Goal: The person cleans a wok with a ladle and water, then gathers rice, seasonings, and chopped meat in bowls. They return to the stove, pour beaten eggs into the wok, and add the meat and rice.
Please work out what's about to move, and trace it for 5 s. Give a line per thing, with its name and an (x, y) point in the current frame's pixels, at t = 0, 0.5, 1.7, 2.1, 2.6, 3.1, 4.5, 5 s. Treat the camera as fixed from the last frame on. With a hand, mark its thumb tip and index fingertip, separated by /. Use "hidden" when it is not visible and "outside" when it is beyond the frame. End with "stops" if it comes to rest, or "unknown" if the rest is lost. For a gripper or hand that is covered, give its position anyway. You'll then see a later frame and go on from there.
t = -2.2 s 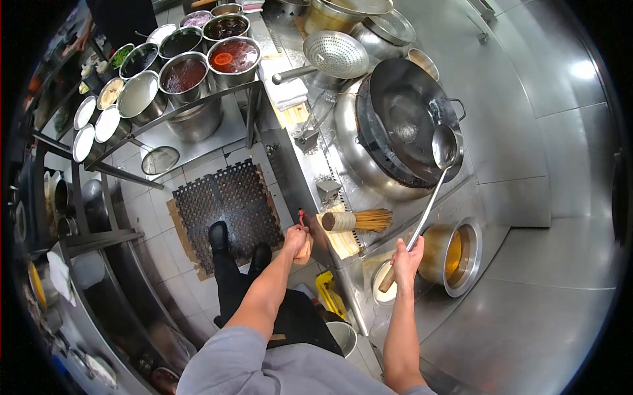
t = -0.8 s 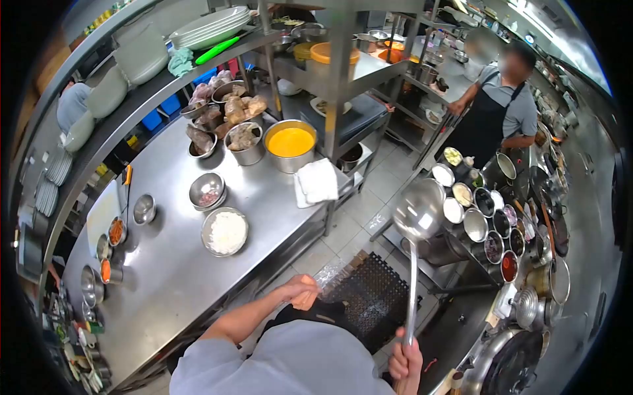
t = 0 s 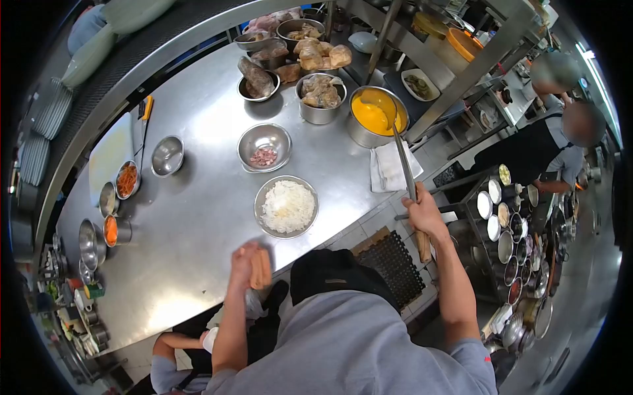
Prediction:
long steel ladle with wooden handle: (404, 158) (411, 162) (424, 151) (424, 153) (464, 164) (501, 314) (488, 392) (483, 391)
folded orange cloth: (261, 268) (227, 174) (230, 161) (237, 157) (334, 174) (431, 260) (504, 331) (499, 327)
steel bowl for chopped meat: (264, 146) (264, 146) (258, 123) (267, 112) (365, 140) (464, 246) (505, 339) (502, 330)
left hand: (252, 241)/(259, 247) (242, 155)/(234, 161) (235, 136)/(232, 140) (242, 129)/(238, 135) (343, 146)/(337, 152) (450, 238)/(447, 242) (509, 331)/(508, 330) (506, 324)/(504, 324)
right hand: (406, 200)/(410, 192) (420, 185)/(415, 184) (437, 176)/(431, 174) (434, 175)/(429, 173) (475, 204)/(466, 198) (487, 358)/(482, 351) (481, 394)/(479, 393) (476, 390)/(474, 390)

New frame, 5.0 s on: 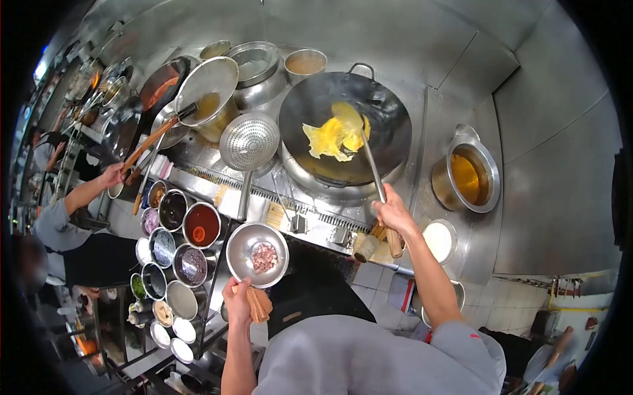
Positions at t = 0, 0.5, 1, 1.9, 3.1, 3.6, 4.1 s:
long steel ladle with wooden handle: (373, 168) (392, 161) (356, 152) (346, 154) (356, 175) (376, 162) (351, 171)
folded orange cloth: (258, 304) (247, 304) (228, 295) (234, 294) (226, 293) (223, 295) (230, 299)
steel bowl for chopped meat: (257, 255) (248, 257) (237, 251) (242, 250) (238, 250) (233, 252) (242, 256)
left hand: (246, 278)/(248, 278) (236, 280)/(238, 281) (223, 270)/(225, 272) (229, 270)/(231, 271) (223, 268)/(224, 269) (219, 271)/(221, 270) (226, 274)/(226, 275)
right hand: (376, 206)/(377, 194) (391, 196)/(397, 187) (389, 188)/(390, 168) (354, 181)/(355, 183) (352, 194)/(353, 195) (366, 180)/(374, 174) (352, 197)/(357, 192)

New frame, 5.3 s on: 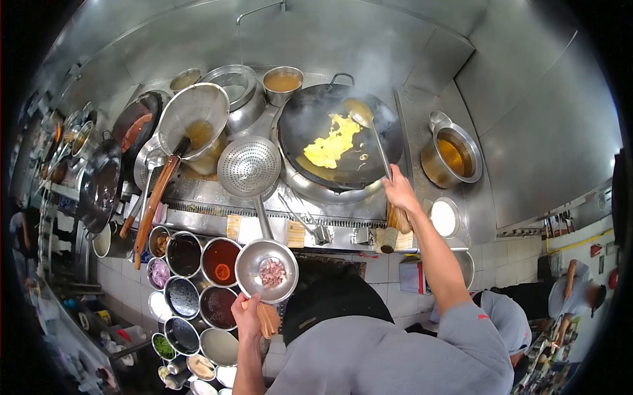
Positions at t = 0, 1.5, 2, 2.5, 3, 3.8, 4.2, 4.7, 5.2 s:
long steel ladle with wooden handle: (383, 156) (381, 148) (385, 133) (377, 168) (383, 156) (368, 137) (381, 139) (397, 149) (409, 154)
folded orange cloth: (267, 319) (251, 257) (248, 262) (248, 257) (255, 249) (273, 245) (282, 238) (288, 170) (299, 125)
steel bowl for chopped meat: (266, 271) (257, 202) (254, 207) (256, 201) (264, 191) (274, 185) (286, 179) (306, 121) (346, 107)
left hand: (256, 295)/(257, 294) (242, 229)/(243, 232) (240, 232)/(241, 234) (240, 227)/(242, 229) (246, 218)/(247, 222) (259, 215)/(260, 219) (269, 206)/(269, 215) (288, 137)/(280, 142) (329, 122)/(328, 119)
right hand: (384, 182)/(389, 170) (391, 171)/(394, 160) (407, 157)/(403, 139) (395, 196)/(390, 186) (389, 180)/(388, 171) (383, 154)/(377, 149) (395, 160)/(392, 149) (409, 174)/(408, 161) (434, 195)/(429, 169)

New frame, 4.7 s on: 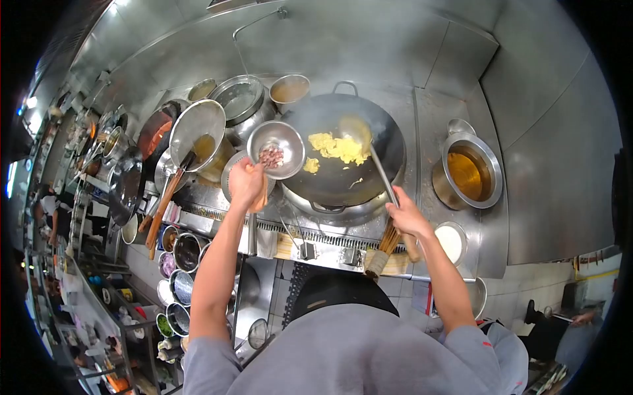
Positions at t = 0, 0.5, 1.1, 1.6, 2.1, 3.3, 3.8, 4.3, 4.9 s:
long steel ladle with wooden handle: (383, 176) (396, 183) (391, 182) (395, 171) (378, 176) hidden (383, 183) (375, 171) (373, 188)
folded orange cloth: (260, 197) (277, 149) (292, 182) (296, 329) outside hidden outside hidden hidden
steel bowl for chopped meat: (276, 149) (325, 129) (303, 134) (274, 285) (281, 393) hidden outside hidden hidden
left hand: (260, 166)/(255, 169) (311, 143)/(310, 140) (292, 153)/(287, 153) (276, 309)/(273, 306) outside unknown
right hand: (391, 207)/(396, 190) (419, 234)/(417, 203) (414, 224)/(410, 199) (404, 200)/(402, 179) (393, 200)/(387, 181) unknown

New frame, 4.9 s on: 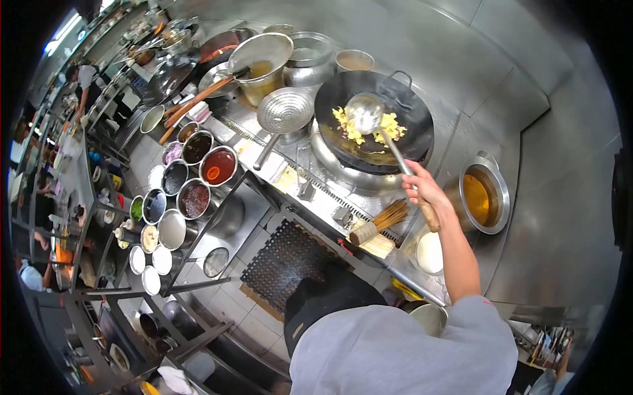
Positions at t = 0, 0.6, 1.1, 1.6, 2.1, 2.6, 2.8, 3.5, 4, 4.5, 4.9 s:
long steel ladle with wooden handle: (394, 149) (389, 144) (395, 144) (384, 145) (377, 152) (378, 156) (378, 156) (378, 156) (378, 156) (378, 154) (397, 151)
folded orange cloth: hidden (203, 274) (218, 166) (243, 143) (247, 148) (243, 163) (241, 167) (241, 166) (253, 129) (289, 75) (320, 72)
steel bowl for white rice: hidden (196, 233) (249, 134) (281, 118) (292, 127) (292, 144) (290, 147) (288, 146) (294, 108) (342, 76) (365, 80)
left hand: (233, 376)/(248, 380) (190, 250)/(190, 246) (223, 142)/(226, 141) (252, 122)/(254, 124) (257, 127)/(254, 131) (256, 139)/(258, 142) (254, 141)/(255, 145) (251, 144)/(250, 148) (264, 109)/(259, 113) (323, 75)/(318, 74) (348, 82)/(351, 79)
right hand: (405, 177)/(405, 161) (392, 170)/(396, 156) (382, 172)/(395, 153) (374, 175)/(386, 159) (373, 178)/(377, 177) (292, 119)/(295, 116) (285, 124)/(287, 122) (339, 164)/(340, 165) (343, 187)/(343, 185) (368, 183)/(365, 178) (389, 211)/(404, 191)

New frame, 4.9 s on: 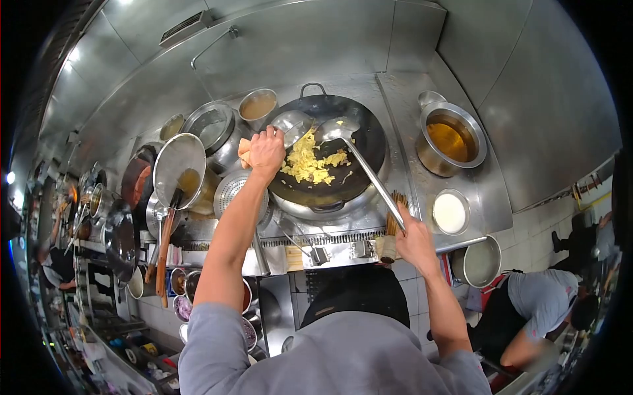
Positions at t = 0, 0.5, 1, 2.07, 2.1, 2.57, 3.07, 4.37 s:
long steel ladle with wooden handle: (369, 172) (378, 170) (386, 162) (385, 168) (382, 170) (371, 171) hidden (376, 129)
folded orange cloth: (245, 152) (257, 161) (255, 163) (289, 233) (293, 249) outside outside (336, 297)
steel bowl for white rice: (290, 127) (303, 138) (292, 127) (258, 181) (258, 199) outside outside hidden
left hand: (277, 141)/(277, 137) (288, 151)/(286, 145) (287, 144)/(283, 141) (262, 220)/(267, 220) (264, 235)/(269, 235) outside outside (315, 291)/(321, 285)
right hand: (405, 232)/(403, 205) (422, 222)/(417, 193) (434, 203)/(425, 175) (424, 207)/(414, 191) (424, 207)/(413, 193) (404, 202)/(400, 207) (385, 196)/(382, 204) (381, 104)/(394, 118)

